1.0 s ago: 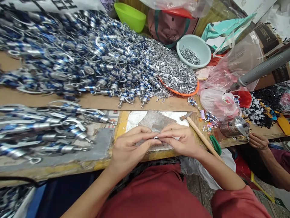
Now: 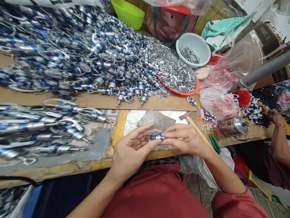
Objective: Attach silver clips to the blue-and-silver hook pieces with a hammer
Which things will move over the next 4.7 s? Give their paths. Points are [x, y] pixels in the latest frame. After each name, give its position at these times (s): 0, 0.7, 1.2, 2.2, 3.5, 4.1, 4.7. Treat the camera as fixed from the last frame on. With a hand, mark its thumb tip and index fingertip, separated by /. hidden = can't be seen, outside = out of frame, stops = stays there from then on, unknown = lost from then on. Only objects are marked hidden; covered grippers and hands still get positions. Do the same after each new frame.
small hammer with wooden handle: [198, 130] [198, 130] [198, 130] [179, 132] hidden [200, 132] [200, 132]
blue-and-silver hook piece: [157, 137] [159, 137] [157, 137] [158, 138] [159, 133] [155, 134] [160, 131]
left hand: [162, 140]/[154, 125] [161, 137]/[147, 119] [162, 138]/[147, 119] [161, 137]/[146, 118] [156, 135]/[157, 132] [157, 135]/[159, 131] [158, 133]/[159, 133]
right hand: [163, 137]/[160, 136] [167, 109]/[163, 110] [164, 132]/[158, 135] [188, 137]/[179, 126] [162, 103]/[159, 105] [159, 132]/[154, 135] [165, 125]/[159, 121]

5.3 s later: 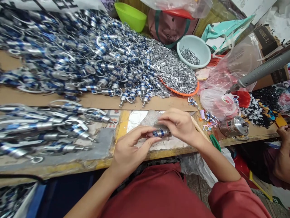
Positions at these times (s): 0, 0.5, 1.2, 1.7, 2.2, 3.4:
left hand: [157, 137]/[156, 131] [155, 135]/[156, 135] [157, 134]/[160, 135] [164, 139]/[153, 121] [165, 138]/[150, 120] [164, 140]/[150, 119]
right hand: [159, 120]/[157, 123] [161, 140]/[158, 135] [171, 141]/[163, 139] [165, 111]/[162, 112] [167, 101]/[163, 102] [154, 130]/[152, 130]

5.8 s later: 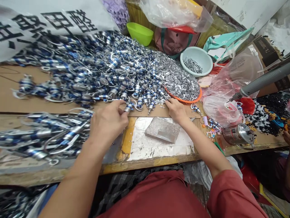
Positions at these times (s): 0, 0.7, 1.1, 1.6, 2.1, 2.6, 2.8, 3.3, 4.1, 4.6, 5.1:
small hammer with wooden handle: [217, 145] [217, 145] [217, 145] [217, 145] [217, 145] [217, 145] [217, 145] [217, 145] [217, 145] [217, 145] [201, 138]
blue-and-silver hook piece: [128, 107] [136, 120] [135, 118] [165, 137] [169, 138] [166, 143] [167, 144] [165, 142] [165, 144] [162, 143] [164, 143]
left hand: [132, 111]/[128, 103] [134, 119]/[135, 121] [130, 117]/[130, 121] [162, 140]/[163, 140] [162, 139]/[166, 140] [163, 143]/[163, 147] [163, 143]/[165, 147] [168, 145]/[162, 130] [166, 144]/[152, 126] stops
right hand: [170, 105]/[165, 105] [173, 103]/[170, 104] [165, 108]/[161, 110] [168, 129]/[168, 128] [167, 144]/[166, 137] [174, 152]/[166, 151] [175, 152]/[166, 151] [170, 150]/[167, 147] [176, 113]/[172, 112] [169, 144]/[161, 143] [197, 138]/[197, 133]

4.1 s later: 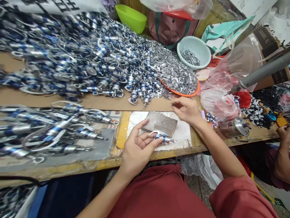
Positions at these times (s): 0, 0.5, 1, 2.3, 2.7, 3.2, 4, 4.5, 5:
left hand: [162, 138]/[147, 120] [162, 138]/[149, 122] [162, 138]/[148, 122] [161, 137]/[161, 137] [162, 136]/[163, 128] [160, 137]/[162, 132] [162, 141]/[162, 141] [160, 139]/[162, 142] [165, 140]/[156, 123]
right hand: [172, 107]/[169, 105] [165, 138]/[157, 137] [194, 132]/[194, 127] [171, 102]/[167, 101] [171, 107]/[168, 104] [164, 137]/[162, 139] [172, 142]/[166, 142] [175, 145]/[164, 146] [170, 138]/[168, 138]

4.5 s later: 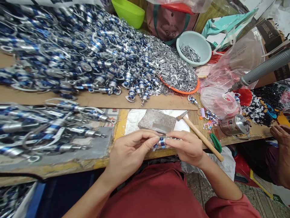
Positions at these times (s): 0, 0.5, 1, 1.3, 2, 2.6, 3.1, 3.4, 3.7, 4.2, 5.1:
small hammer with wooden handle: [199, 133] [199, 133] [199, 133] [199, 133] [199, 133] [199, 133] [199, 133] [199, 133] [195, 130] [185, 134] [192, 123]
blue-and-silver hook piece: [161, 142] [161, 136] [161, 138] [161, 136] [159, 136] [159, 136] [159, 137] [161, 136] [162, 136] [162, 136] [158, 132]
left hand: [159, 138]/[161, 141] [164, 138]/[155, 121] [164, 138]/[150, 121] [163, 137]/[147, 119] [163, 136]/[148, 118] [163, 136]/[148, 118] [164, 137]/[148, 118] [163, 136]/[148, 118] [164, 137]/[148, 118] [163, 136]/[148, 119] [161, 131]/[151, 117]
right hand: [175, 143]/[164, 145] [169, 137]/[167, 136] [158, 92]/[153, 94] [169, 95]/[163, 90] [167, 129]/[161, 134] [164, 130]/[161, 134] [152, 130]/[151, 130] [187, 121]/[187, 116] [193, 130]/[191, 122] [196, 143]/[186, 132] [189, 118]/[186, 113]

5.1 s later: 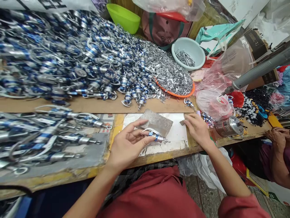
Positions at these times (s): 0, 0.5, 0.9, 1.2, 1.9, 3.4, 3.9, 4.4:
small hammer with wooden handle: [188, 126] [193, 131] [199, 137] [199, 137] [199, 137] [199, 137] [196, 135] [185, 132]
blue-and-silver hook piece: [155, 136] [158, 136] [153, 130] [155, 133] [159, 139] [153, 135] stops
left hand: [158, 135]/[148, 121] [156, 135]/[156, 135] [157, 133]/[154, 123] [157, 133]/[158, 130] [157, 138]/[155, 141] [159, 138]/[145, 119] stops
right hand: [186, 120]/[182, 116] [166, 105]/[161, 103] [156, 131]/[154, 134] [158, 132]/[155, 134] [167, 146]/[160, 144] [161, 130]/[156, 133] [185, 129]/[179, 123] [188, 138]/[181, 125]

